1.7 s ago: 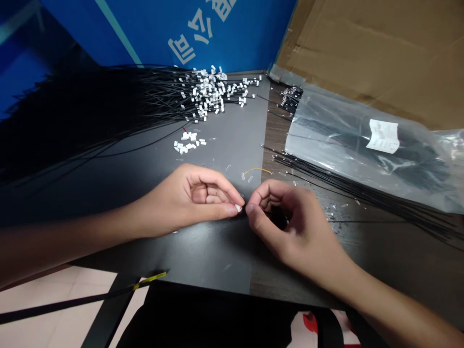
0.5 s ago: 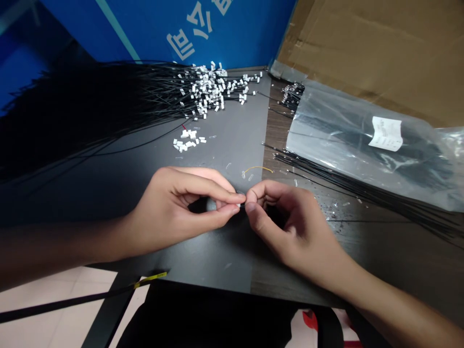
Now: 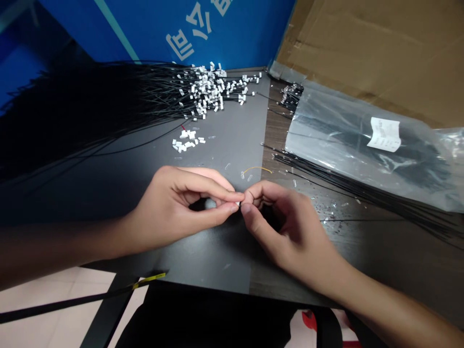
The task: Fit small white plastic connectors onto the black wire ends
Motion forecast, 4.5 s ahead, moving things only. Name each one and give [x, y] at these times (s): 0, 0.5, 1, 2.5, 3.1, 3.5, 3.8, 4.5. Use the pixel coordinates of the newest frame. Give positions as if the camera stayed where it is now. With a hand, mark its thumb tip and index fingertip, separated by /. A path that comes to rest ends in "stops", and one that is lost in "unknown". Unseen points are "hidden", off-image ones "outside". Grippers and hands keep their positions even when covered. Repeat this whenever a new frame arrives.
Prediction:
left hand: [235, 208]/[249, 210] [237, 207]/[247, 211] [235, 208]/[244, 202] [239, 209]/[254, 209] [239, 213]/[259, 213] [238, 213]/[258, 213] [239, 213]/[257, 214] [239, 208]/[252, 208]
right hand: [236, 217]/[244, 221] [234, 217]/[244, 221] [240, 211]/[252, 216] [240, 220]/[245, 222] [239, 222]/[246, 223] [239, 224]/[244, 223] [239, 224]/[245, 224] [239, 213]/[247, 219]

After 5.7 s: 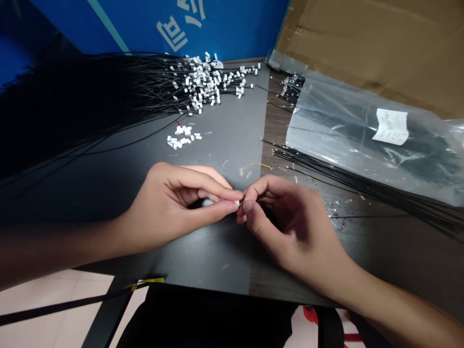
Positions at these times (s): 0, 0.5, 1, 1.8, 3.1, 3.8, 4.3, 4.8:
thin black wire: [341, 217] [347, 218] [344, 219] [390, 231] hidden hidden hidden hidden
thin black wire: hidden hidden hidden hidden hidden hidden [459, 197] outside
left hand: [235, 208]/[249, 208] [235, 210]/[248, 210] [235, 211]/[247, 214] [234, 203]/[249, 207] outside [192, 131]/[198, 138] [189, 136]/[196, 146] [197, 135]/[196, 143]
right hand: [238, 212]/[246, 218] [238, 214]/[244, 219] [237, 215]/[243, 221] [232, 213]/[239, 221] [345, 122]/[333, 127] [332, 132]/[322, 140] [322, 141]/[310, 149] [301, 161]/[296, 169]

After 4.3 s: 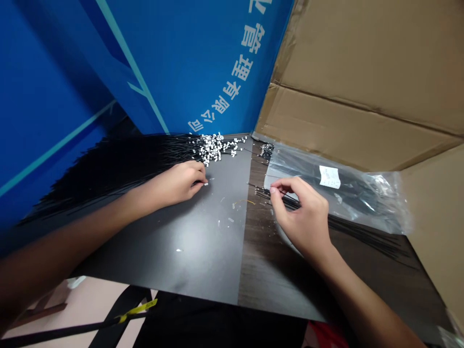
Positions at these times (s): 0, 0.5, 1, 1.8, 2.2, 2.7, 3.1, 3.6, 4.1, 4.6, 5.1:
thin black wire: [334, 217] [332, 218] [305, 223] [298, 220] [298, 221] [315, 225] [309, 222] [298, 222] stops
small white plastic connector: hidden [208, 183] [241, 225] [236, 214] [242, 221] [246, 228] [242, 219] [236, 211] [237, 213] stops
left hand: [202, 181]/[205, 187] [208, 182]/[206, 186] [239, 229]/[240, 231] [239, 220]/[241, 212] [234, 215]/[238, 217] [243, 225]/[246, 230] [241, 215]/[242, 223] [238, 214]/[237, 215] [237, 212]/[243, 220] [239, 210]/[243, 216] [241, 216]/[245, 215]
right hand: [276, 189]/[272, 193] [264, 199]/[262, 203] [250, 225]/[243, 227] [248, 221]/[245, 224] [248, 217]/[244, 222] [260, 205]/[256, 208] [259, 208]/[256, 211] [251, 215]/[250, 219] [251, 218]/[248, 222] stops

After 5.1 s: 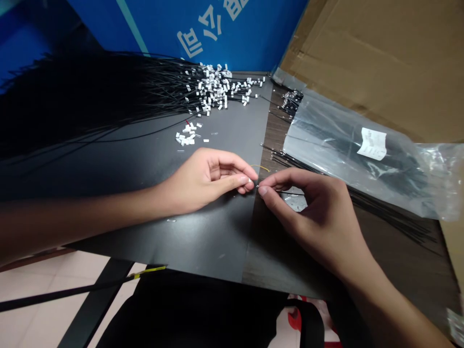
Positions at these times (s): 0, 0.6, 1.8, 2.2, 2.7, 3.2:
small white plastic connector: [250, 181] [253, 184] [255, 194] [253, 188] [253, 187] [254, 195]
left hand: [251, 185]/[257, 183] [253, 191]/[257, 186] [256, 195]/[264, 199] [252, 188]/[268, 192] [252, 190]/[261, 192] [254, 195]/[262, 202]
right hand: [262, 192]/[257, 195] [262, 194]/[258, 198] [259, 196]/[256, 204] [258, 192]/[255, 195] [261, 194]/[260, 192] [257, 197]/[260, 209]

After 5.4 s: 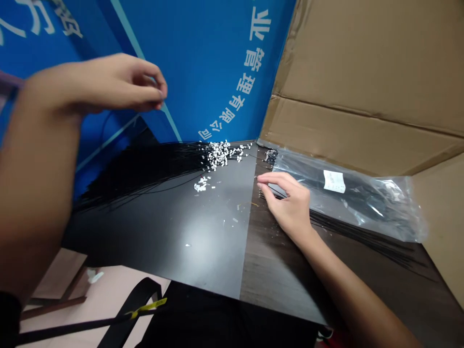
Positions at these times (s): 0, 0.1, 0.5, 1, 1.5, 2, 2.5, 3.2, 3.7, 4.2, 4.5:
thin black wire: hidden hidden hidden [377, 188] [306, 255] [285, 245] [287, 242] [284, 241] [284, 243] stops
small white plastic connector: hidden hidden hidden hidden hidden [234, 221] [236, 221] [234, 214] [233, 210] [237, 215] [237, 218]
left hand: [165, 96]/[164, 101] [182, 113]/[180, 116] [214, 161]/[217, 157] [216, 187]/[217, 192] [219, 192]/[224, 196] [235, 223]/[237, 222] [237, 226]/[237, 224] [240, 218]/[241, 214] [237, 213]/[236, 211] [237, 221]/[240, 214] [238, 222]/[240, 218]

